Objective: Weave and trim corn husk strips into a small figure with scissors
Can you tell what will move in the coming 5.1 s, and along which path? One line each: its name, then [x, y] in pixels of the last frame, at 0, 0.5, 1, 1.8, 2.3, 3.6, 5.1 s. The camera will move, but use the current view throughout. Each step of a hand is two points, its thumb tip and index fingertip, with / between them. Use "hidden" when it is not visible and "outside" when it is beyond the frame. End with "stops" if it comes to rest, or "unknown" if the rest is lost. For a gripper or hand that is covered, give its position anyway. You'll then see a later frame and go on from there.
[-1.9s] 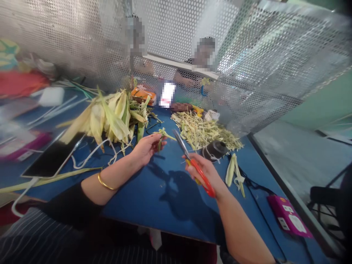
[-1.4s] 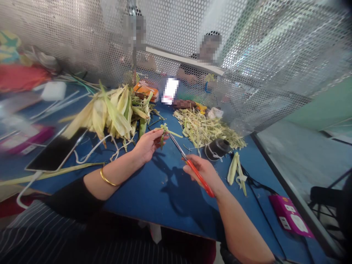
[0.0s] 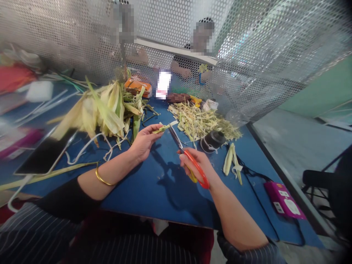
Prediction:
red and yellow handled scissors: [186, 156] [186, 156] [185, 157] [179, 157] [176, 159] [180, 164] [180, 164]
small woven corn husk figure: [163, 128] [165, 131] [166, 131] [164, 130] [168, 136] [180, 151] [180, 154]
left hand: [165, 133]/[162, 127] [167, 136]/[164, 130] [168, 137]/[165, 130] [163, 130]/[163, 131] [168, 136]/[168, 136] [182, 156]/[180, 157] [182, 152]/[180, 160]
right hand: [179, 155]/[178, 155] [178, 155]/[177, 155] [177, 155]/[177, 157] [178, 160]/[181, 153] [178, 164]/[179, 156] [182, 151]/[183, 150] [184, 152]/[183, 152]

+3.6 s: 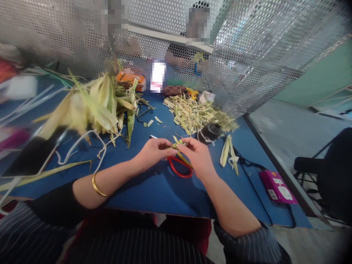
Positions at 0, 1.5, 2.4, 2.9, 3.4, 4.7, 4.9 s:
left hand: [178, 150]/[176, 151] [177, 146]/[176, 154] [179, 151]/[176, 157] [179, 151]/[176, 159] [175, 152]/[173, 156] [175, 144]/[175, 144] [177, 146]/[177, 146]

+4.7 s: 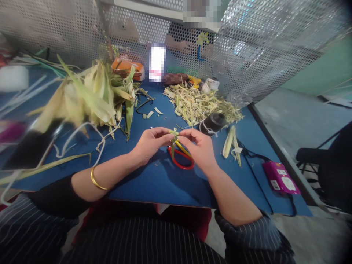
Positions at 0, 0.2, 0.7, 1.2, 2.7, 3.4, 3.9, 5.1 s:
small woven corn husk figure: [174, 135] [175, 137] [177, 139] [177, 143] [169, 131] [166, 134] [170, 133] [170, 132]
left hand: [176, 135]/[175, 136] [178, 137]/[177, 137] [179, 140]/[178, 140] [182, 144]/[179, 146] [169, 128]/[165, 130] [172, 133]/[170, 136] [175, 134]/[170, 140] [173, 132]/[171, 135]
right hand: [178, 137]/[179, 137] [179, 137]/[179, 137] [181, 135]/[180, 134] [180, 139]/[180, 143] [166, 139]/[168, 144] [168, 142]/[167, 151] [178, 134]/[177, 131] [168, 140]/[169, 144]

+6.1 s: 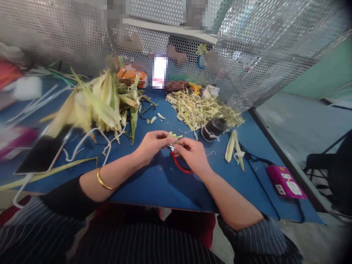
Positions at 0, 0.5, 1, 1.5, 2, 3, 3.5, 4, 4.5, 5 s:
small woven corn husk figure: [173, 138] [170, 137] [170, 136] [171, 134] [172, 134] [175, 131] [171, 134] [178, 142] [179, 145] [180, 144]
left hand: [177, 138]/[174, 141] [175, 135]/[173, 141] [176, 137]/[172, 142] [173, 131]/[171, 138] [169, 126]/[175, 134] [169, 126]/[176, 131] [176, 135]/[176, 137] [183, 145]/[182, 147] [181, 145]/[177, 151] [183, 146]/[179, 150]
right hand: [173, 145]/[175, 148] [173, 145]/[173, 153] [172, 145]/[173, 151] [176, 143]/[175, 150] [177, 143]/[176, 149] [180, 141]/[179, 147] [171, 148]/[171, 157] [181, 140]/[179, 138] [180, 143]/[179, 143] [182, 141]/[181, 142]

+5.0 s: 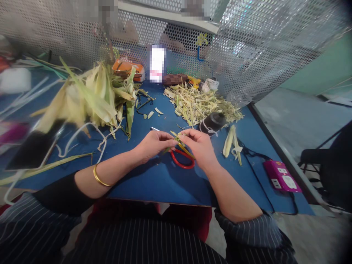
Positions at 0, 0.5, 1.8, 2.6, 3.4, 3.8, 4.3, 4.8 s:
small woven corn husk figure: [177, 139] [182, 136] [170, 126] [171, 127] [167, 130] [169, 131] [168, 131] [165, 128]
left hand: [180, 141]/[177, 145] [178, 139]/[176, 144] [174, 132]/[171, 134] [175, 135]/[172, 137] [174, 133]/[171, 135] [173, 137]/[167, 142] [174, 137]/[167, 143] [173, 133]/[170, 134]
right hand: [179, 136]/[179, 137] [184, 133]/[184, 135] [169, 141]/[170, 144] [173, 139]/[174, 142] [175, 140]/[174, 144] [177, 140]/[178, 145] [176, 139]/[176, 143] [172, 141]/[175, 146]

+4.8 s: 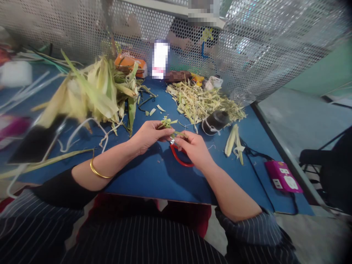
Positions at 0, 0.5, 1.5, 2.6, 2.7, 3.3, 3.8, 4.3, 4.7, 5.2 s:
small woven corn husk figure: [168, 125] [169, 128] [168, 126] [168, 126] [169, 126] [170, 129] [171, 129] [171, 127] [177, 125] [173, 126]
left hand: [176, 131]/[173, 132] [175, 133]/[170, 136] [175, 132]/[171, 135] [173, 125]/[173, 127] [173, 125]/[174, 128] [176, 127]/[170, 131] [174, 124]/[171, 130] [175, 125]/[171, 132] [172, 131]/[180, 115] [175, 128]/[173, 122]
right hand: [174, 138]/[178, 144] [173, 140]/[176, 146] [175, 136]/[176, 140] [176, 137]/[176, 143] [176, 135]/[175, 141] [173, 138]/[173, 142] [173, 138]/[173, 143] [173, 137]/[175, 142] [181, 133]/[181, 138] [180, 133]/[177, 137]

